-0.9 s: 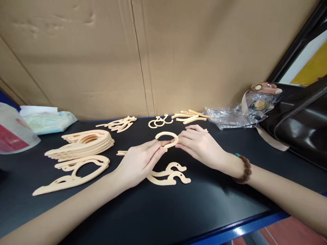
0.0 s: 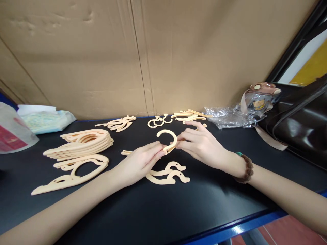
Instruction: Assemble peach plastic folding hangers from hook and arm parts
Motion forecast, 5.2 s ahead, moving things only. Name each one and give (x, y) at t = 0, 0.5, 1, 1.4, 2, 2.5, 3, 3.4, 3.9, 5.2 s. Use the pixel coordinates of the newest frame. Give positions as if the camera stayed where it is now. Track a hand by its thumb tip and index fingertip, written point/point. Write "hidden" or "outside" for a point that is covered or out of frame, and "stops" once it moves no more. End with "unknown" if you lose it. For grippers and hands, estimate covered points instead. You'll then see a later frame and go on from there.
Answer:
peach hanger hook with attached arm: (166, 148) (167, 151) (164, 146) (163, 147) (172, 133) (176, 143) (177, 142) (177, 141) (177, 141) (172, 145)
peach slim hanger arm: (186, 137) (186, 140) (185, 142) (180, 151) (196, 135) (198, 141) (200, 139) (201, 139) (201, 139) (205, 138)
peach curved notched hanger end piece: (167, 169) (167, 169) (167, 169) (167, 169) (167, 169) (167, 169) (167, 169) (167, 165) (163, 154) (151, 150)
left hand: (164, 151)/(164, 160) (165, 154)/(163, 163) (167, 154)/(162, 160) (163, 152)/(161, 155) (155, 143)/(157, 142) (160, 150)/(161, 150) (168, 162)/(168, 156) (169, 170)/(173, 164) (165, 156)/(164, 156) (163, 151)/(149, 155)
right hand: (181, 143)/(175, 148) (180, 145)/(177, 151) (175, 149)/(170, 148) (170, 156)/(175, 157) (183, 132)/(186, 137) (187, 137)/(197, 143) (186, 137)/(190, 136) (178, 167)/(177, 164) (171, 156)/(169, 157) (175, 145)/(174, 148)

